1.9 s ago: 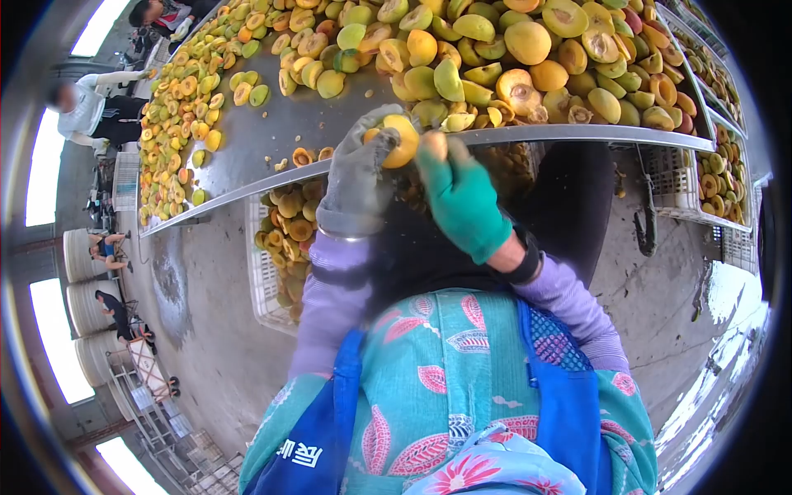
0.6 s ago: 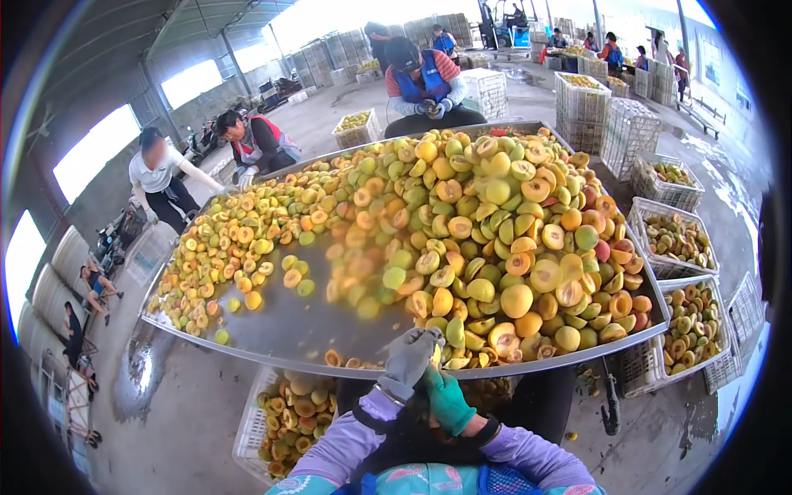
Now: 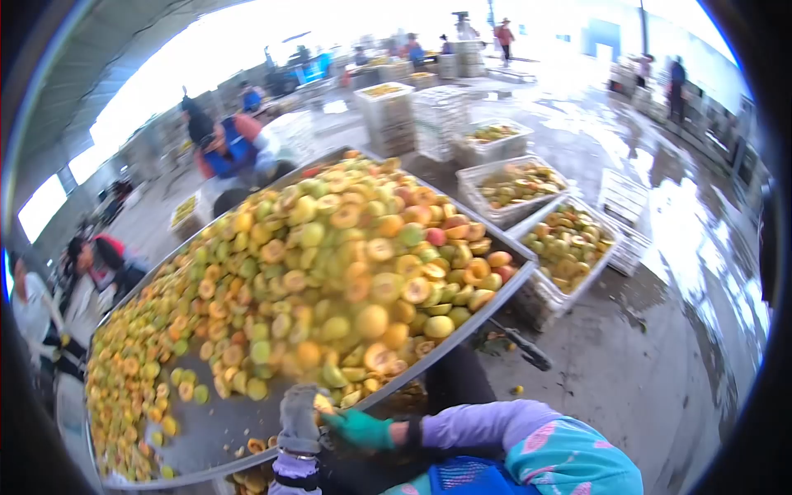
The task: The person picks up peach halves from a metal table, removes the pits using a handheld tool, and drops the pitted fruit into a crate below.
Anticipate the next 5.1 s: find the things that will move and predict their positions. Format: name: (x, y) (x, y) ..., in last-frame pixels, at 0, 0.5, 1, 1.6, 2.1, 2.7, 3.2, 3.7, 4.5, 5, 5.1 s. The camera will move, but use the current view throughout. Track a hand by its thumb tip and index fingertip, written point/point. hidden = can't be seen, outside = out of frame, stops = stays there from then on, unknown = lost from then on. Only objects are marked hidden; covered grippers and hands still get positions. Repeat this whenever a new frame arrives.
wooden-handled pitting tool: (329, 416) (330, 408) (332, 424) (325, 403) (326, 411) (330, 424) (306, 467) (328, 449) (306, 415) (310, 424) (312, 425)
yellow peach half: (323, 403) (323, 396) (324, 401) (309, 397) (312, 401) (317, 397) (280, 447) hidden hidden hidden hidden
yellow-green peach half: (256, 389) (256, 389) (256, 389) (256, 389) (256, 389) (256, 389) (256, 389) (256, 389) (273, 407) (298, 418) (299, 416)
left hand: (315, 398)/(321, 393) (317, 387)/(319, 389) (319, 385)/(317, 386) (293, 390)/(299, 385) (297, 390)/(299, 391) (306, 379)/(315, 379) (252, 440)/(267, 431) outside (269, 403)/(272, 393) (286, 412)/(290, 403) (290, 410)/(293, 403)
right hand: (321, 417)/(323, 431) (317, 406)/(321, 423) (316, 403)/(316, 427) (320, 410)/(331, 408) (319, 413)/(328, 420) (319, 400)/(319, 421) (292, 450)/(304, 464) (309, 431)/(318, 451) (307, 420)/(316, 424) (309, 432)/(322, 432) (309, 433)/(321, 432)

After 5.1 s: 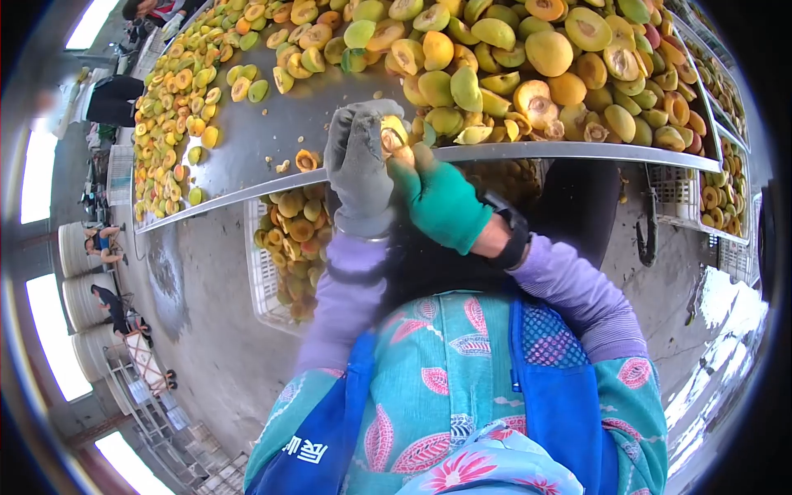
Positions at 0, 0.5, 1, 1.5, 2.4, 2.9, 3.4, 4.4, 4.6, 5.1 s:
wooden-handled pitting tool: (402, 156) (414, 172) (423, 188) (445, 205) (390, 155) (412, 165) (415, 161) (420, 170) (429, 203) (436, 193)
yellow-green peach half: (392, 135) (412, 129) (426, 123) hidden hidden hidden hidden hidden hidden hidden
pale yellow peach half: hidden hidden hidden hidden (373, 137) (408, 142) (406, 140) (418, 140) (429, 133) (411, 126)
left hand: (382, 121)/(391, 110) (402, 89)/(415, 99) (436, 91)/(444, 110) (280, 194)/(279, 186) (367, 136)/(361, 117) (386, 125)/(384, 127) (389, 118)/(380, 125) (405, 106)/(422, 106) (422, 92)/(436, 105) (402, 112)/(417, 118)
right hand: (393, 168)/(410, 171) (398, 157)/(397, 174) (416, 138)/(401, 169) (436, 154)/(431, 189) (384, 169)/(403, 167) (404, 178)/(408, 175) (401, 183)/(398, 176) (408, 165)/(399, 185) (417, 151)/(397, 187) (424, 144)/(418, 182)

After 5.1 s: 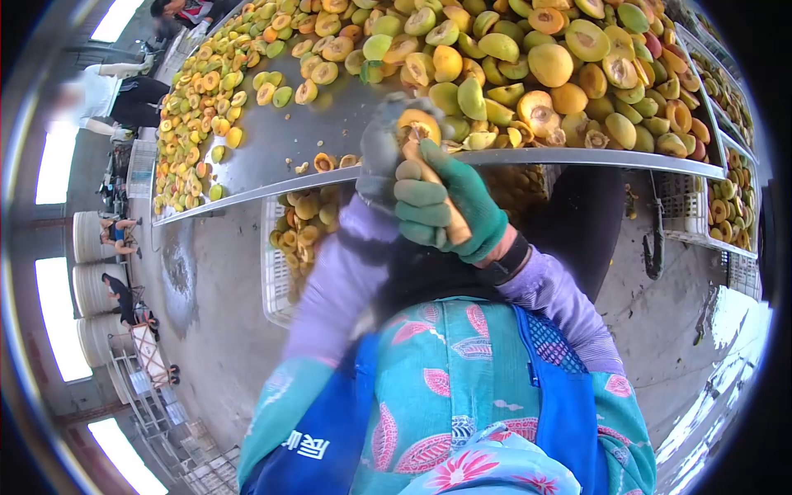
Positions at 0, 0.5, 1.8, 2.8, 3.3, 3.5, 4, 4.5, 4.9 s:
wooden-handled pitting tool: (436, 186) (444, 189) (425, 205) (451, 206) (467, 140) (407, 111) (417, 146) (432, 192) (430, 176)
orange-yellow peach half: (306, 92) hidden (426, 161) (312, 207) hidden hidden hidden hidden hidden
light green peach half: (376, 47) (376, 47) (376, 47) (376, 47) (367, 41) (391, 95) (419, 125) (441, 136) (418, 113)
left hand: (409, 115)/(424, 122) (306, 90)/(291, 81) (421, 120)/(442, 131) (319, 180)/(319, 178) (376, 44)/(372, 26) (373, 78)/(395, 69) (411, 116)/(414, 103) (440, 121)/(448, 110) (397, 86)/(436, 99)
right hand: (427, 142)/(419, 174) (435, 151)/(427, 181) (422, 175)/(404, 198) (445, 156)/(443, 189) (448, 118)/(440, 135) (403, 121)/(420, 127) (408, 160)/(415, 172) (427, 146)/(414, 184) (428, 131)/(416, 163)

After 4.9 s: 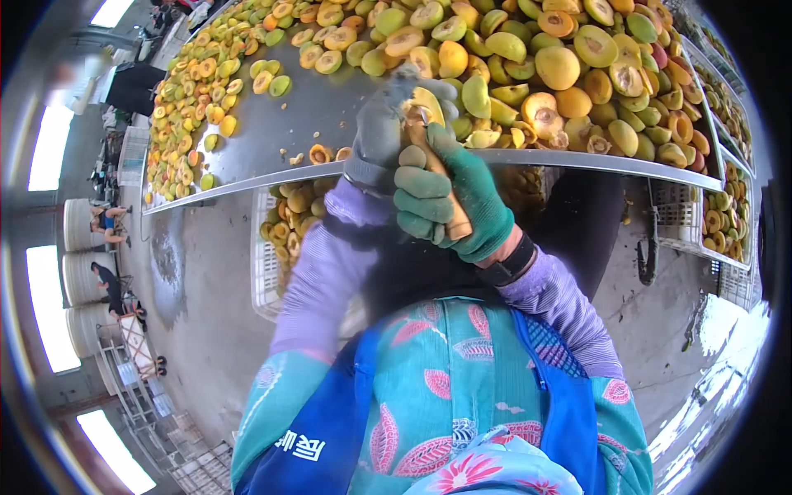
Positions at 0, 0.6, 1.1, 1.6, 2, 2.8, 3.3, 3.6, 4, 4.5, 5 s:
wooden-handled pitting tool: (436, 173) (456, 184) (400, 129) (422, 146) (442, 149) (444, 193) (444, 197) (475, 205) (479, 102) (526, 158) (491, 151)
yellow-green peach half: (328, 62) (328, 62) (381, 106) (414, 118) (434, 130) (451, 127) (406, 134) hidden hidden hidden hidden
greenish peach half: hidden hidden hidden hidden hidden hidden hidden hidden hidden (492, 88) (445, 117)
left hand: (404, 79)/(443, 94) (306, 64)/(286, 66) (375, 101)/(378, 87) (400, 112)/(399, 96) (413, 105)/(431, 107) (449, 99)/(454, 108) (375, 111)/(409, 111) (287, 167)/(285, 167) (449, 135)/(434, 129) (508, 109)/(477, 77) (441, 108)/(443, 95)
right hand: (435, 127)/(422, 159) (452, 145)/(437, 182) (394, 137)/(409, 145) (412, 160)/(422, 160) (435, 157)/(431, 161) (439, 144)/(423, 181) (440, 156)/(433, 191) (468, 176)/(464, 198) (469, 108)/(489, 112) (526, 140)/(511, 164) (476, 166)/(479, 164)

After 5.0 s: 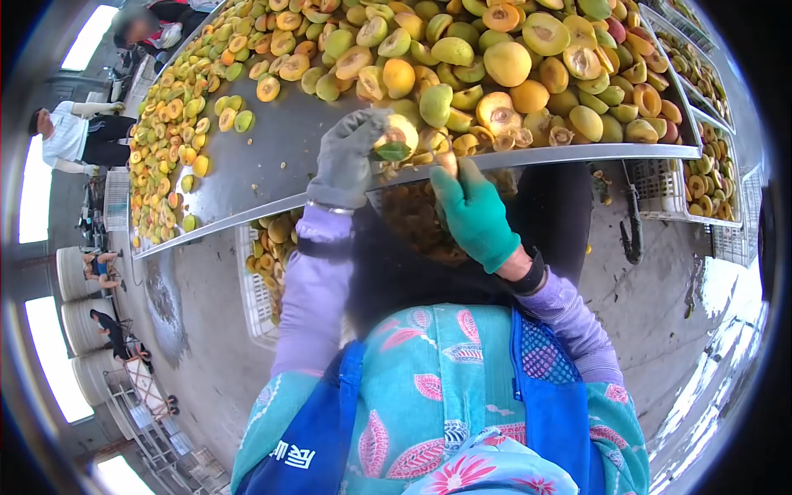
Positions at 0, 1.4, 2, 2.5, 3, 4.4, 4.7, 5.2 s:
wooden-handled pitting tool: (445, 165) (406, 180) (420, 190) (422, 192) (362, 239) (373, 165) (392, 169) (409, 190)
greenish peach half: (396, 137) (390, 164) (401, 165) (424, 141) (335, 178) hidden hidden hidden
golden peach half: hidden hidden hidden hidden hidden (364, 145) (379, 155) (403, 140)
left hand: (390, 129)/(391, 115) (373, 153)/(387, 136) (379, 150)/(396, 145) (437, 118)/(439, 124) (343, 176)/(353, 168) (336, 133)/(357, 126) (362, 129)/(377, 130) (392, 105)/(401, 111)
right hand: (431, 182)/(436, 179) (399, 181)/(392, 202) (407, 206)/(413, 193) (417, 160)/(401, 183) (356, 192)/(357, 242) (367, 182)/(390, 185) (381, 180)/(390, 187) (396, 158)/(383, 173)

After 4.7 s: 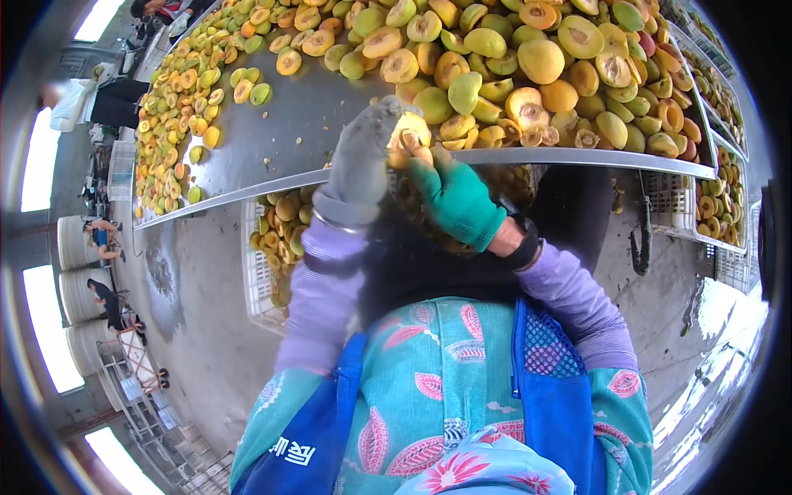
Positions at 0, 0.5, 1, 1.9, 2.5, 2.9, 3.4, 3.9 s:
wooden-handled pitting tool: (420, 152) (435, 175) (422, 183) (421, 197) (373, 240) (388, 241) (474, 199) (417, 144)
golden peach half: (408, 136) (435, 123) (422, 130) (418, 127) (341, 187) (268, 227) hidden hidden
green-skinned peach half: (432, 105) (432, 105) (432, 105) (432, 105) (432, 105) (432, 105) (431, 97) (395, 129)
left hand: (393, 106)/(408, 110) (428, 85)/(435, 93) (410, 123)/(419, 111) (405, 97)/(420, 102) (304, 163)/(348, 160) (272, 209)/(274, 202) (427, 114)/(432, 81) (381, 108)/(393, 98)
right hand: (408, 162)/(414, 171) (426, 141)/(409, 156) (402, 167)/(410, 172) (407, 142)/(392, 169) (357, 200)/(355, 236) (371, 200)/(364, 242) (469, 157)/(458, 186) (411, 157)/(432, 161)

